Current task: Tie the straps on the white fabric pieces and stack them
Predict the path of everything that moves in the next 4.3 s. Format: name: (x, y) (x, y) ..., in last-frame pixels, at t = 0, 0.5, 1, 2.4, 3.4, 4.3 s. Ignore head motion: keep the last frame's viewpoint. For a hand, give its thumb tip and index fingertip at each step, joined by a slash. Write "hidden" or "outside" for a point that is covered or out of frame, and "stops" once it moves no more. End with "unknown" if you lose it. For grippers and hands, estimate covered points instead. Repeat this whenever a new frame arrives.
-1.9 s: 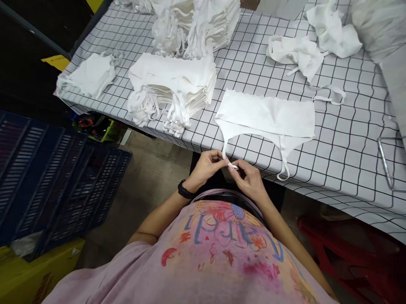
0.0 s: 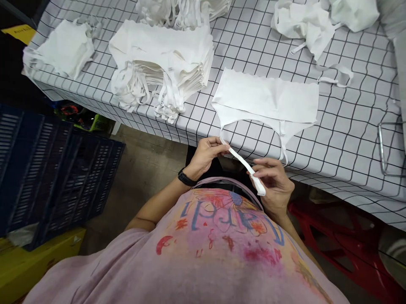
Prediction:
left hand: (232, 146)/(226, 148) (230, 147)/(224, 156) (244, 150)/(245, 144) (238, 139)/(233, 142) (235, 107)/(237, 112) (246, 106)/(241, 112)
right hand: (249, 174)/(253, 176) (247, 165)/(245, 163) (236, 153)/(233, 160) (230, 144)/(225, 143) (246, 116)/(242, 126) (247, 103)/(243, 113)

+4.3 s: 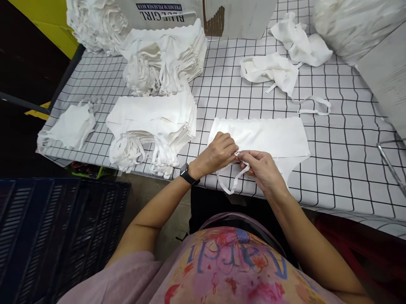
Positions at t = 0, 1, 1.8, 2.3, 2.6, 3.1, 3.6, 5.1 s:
white strapped camisole top: (260, 142) (259, 144) (256, 141) (256, 141) (258, 142) (263, 143) (295, 128) (118, 274)
left hand: (237, 151)/(234, 156) (236, 151)/(233, 158) (210, 127)/(218, 121) (213, 123)/(213, 111) (212, 123)/(214, 122) (214, 125)/(217, 116) (201, 107)/(207, 101) outside
right hand: (237, 153)/(236, 160) (239, 155)/(238, 161) (301, 125)/(303, 124) (302, 123)/(307, 120) (308, 121)/(314, 115) (311, 127)/(316, 122) (397, 127)/outside (240, 208)/(238, 199)

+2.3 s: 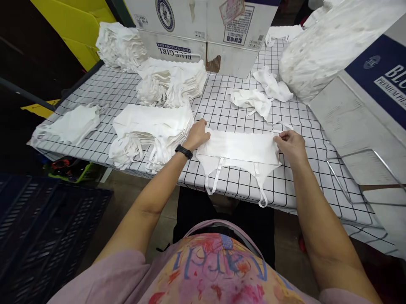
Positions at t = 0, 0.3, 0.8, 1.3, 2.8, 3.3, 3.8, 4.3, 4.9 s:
white strapped camisole top: (240, 150) (241, 151) (244, 150) (258, 134) (135, 211) (144, 128) (159, 119) (161, 120) (156, 119)
left hand: (206, 134)/(207, 124) (206, 133)/(207, 132) (207, 134)/(209, 128) (198, 117)/(202, 114) (8, 186)/outside (95, 110)/(94, 109) (124, 109)/(127, 106) (123, 106)/(127, 101) (137, 116)/(138, 111)
right hand: (275, 139)/(278, 137) (278, 138)/(282, 134) (279, 142)/(282, 139) (317, 140)/(327, 132) (218, 183)/(218, 179) (171, 115)/(181, 119) (184, 109)/(188, 115) (186, 111)/(191, 110) (172, 131)/(175, 121)

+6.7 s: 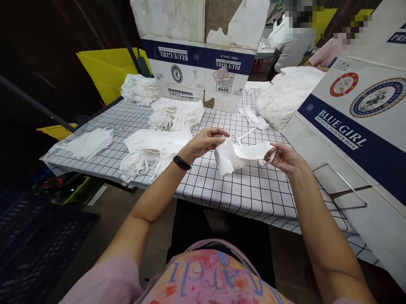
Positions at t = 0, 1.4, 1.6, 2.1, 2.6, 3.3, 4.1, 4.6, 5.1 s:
white strapped camisole top: (238, 155) (233, 165) (234, 165) (248, 175) (261, 170) (257, 157) (256, 104) (297, 68) (246, 190)
left hand: (228, 139)/(228, 136) (228, 148)/(233, 134) (229, 148)/(232, 133) (251, 149)/(252, 155) (238, 156)/(232, 155) (203, 140)/(198, 138) (199, 64)/(203, 64) outside (190, 155)/(193, 150)
right hand: (267, 144)/(273, 144) (247, 166)/(248, 171) (257, 165)/(238, 173) (254, 155)/(252, 163) (286, 149)/(285, 156) (319, 133)/(319, 137) (326, 97)/(333, 96) unknown

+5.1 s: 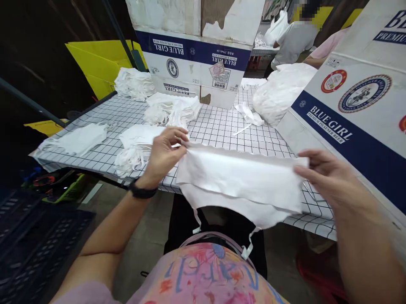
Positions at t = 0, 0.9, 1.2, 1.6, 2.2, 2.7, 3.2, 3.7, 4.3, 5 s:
white strapped camisole top: (240, 182) (228, 158) (228, 158) (229, 157) (230, 160) (230, 160) (232, 161) (231, 160) (233, 159) (236, 159)
left hand: (186, 148)/(189, 142) (240, 166)/(245, 159) (244, 171)/(249, 165) (236, 190)/(252, 190) (233, 191)/(254, 189) (234, 190)/(254, 189) (235, 190)/(254, 189) (234, 190)/(252, 188) (262, 210)/(274, 201) (265, 201)/(260, 204)
right hand: (299, 171)/(303, 156) (262, 157)/(261, 154) (259, 193)/(257, 195) (247, 207)/(246, 204) (256, 235)/(251, 237) (270, 251)/(261, 241) (293, 264)/(281, 244) (284, 230)/(271, 225) (268, 212)/(263, 218) (268, 213)/(260, 212)

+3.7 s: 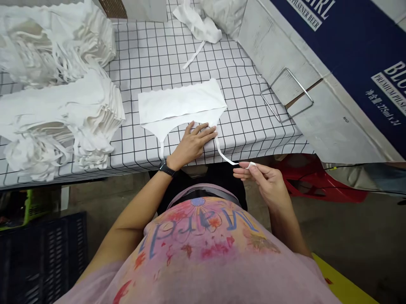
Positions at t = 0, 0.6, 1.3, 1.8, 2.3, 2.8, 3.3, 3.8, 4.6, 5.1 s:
left hand: (201, 142)/(219, 134) (227, 154)/(238, 140) (227, 144)/(225, 148) (266, 195)/(261, 197) (250, 193)/(255, 191) (255, 194)/(259, 194) (258, 164)/(262, 157) (236, 171)/(233, 171) (190, 110)/(189, 112) (200, 109)/(199, 112)
right hand: (250, 165)/(239, 164) (234, 153)/(230, 161) (234, 154)/(226, 156) (237, 141)/(232, 144) (246, 132)/(241, 134) (272, 120)/(266, 124) (268, 115)/(265, 119) (256, 123)/(252, 125) (242, 115)/(243, 116) (231, 107)/(230, 110)

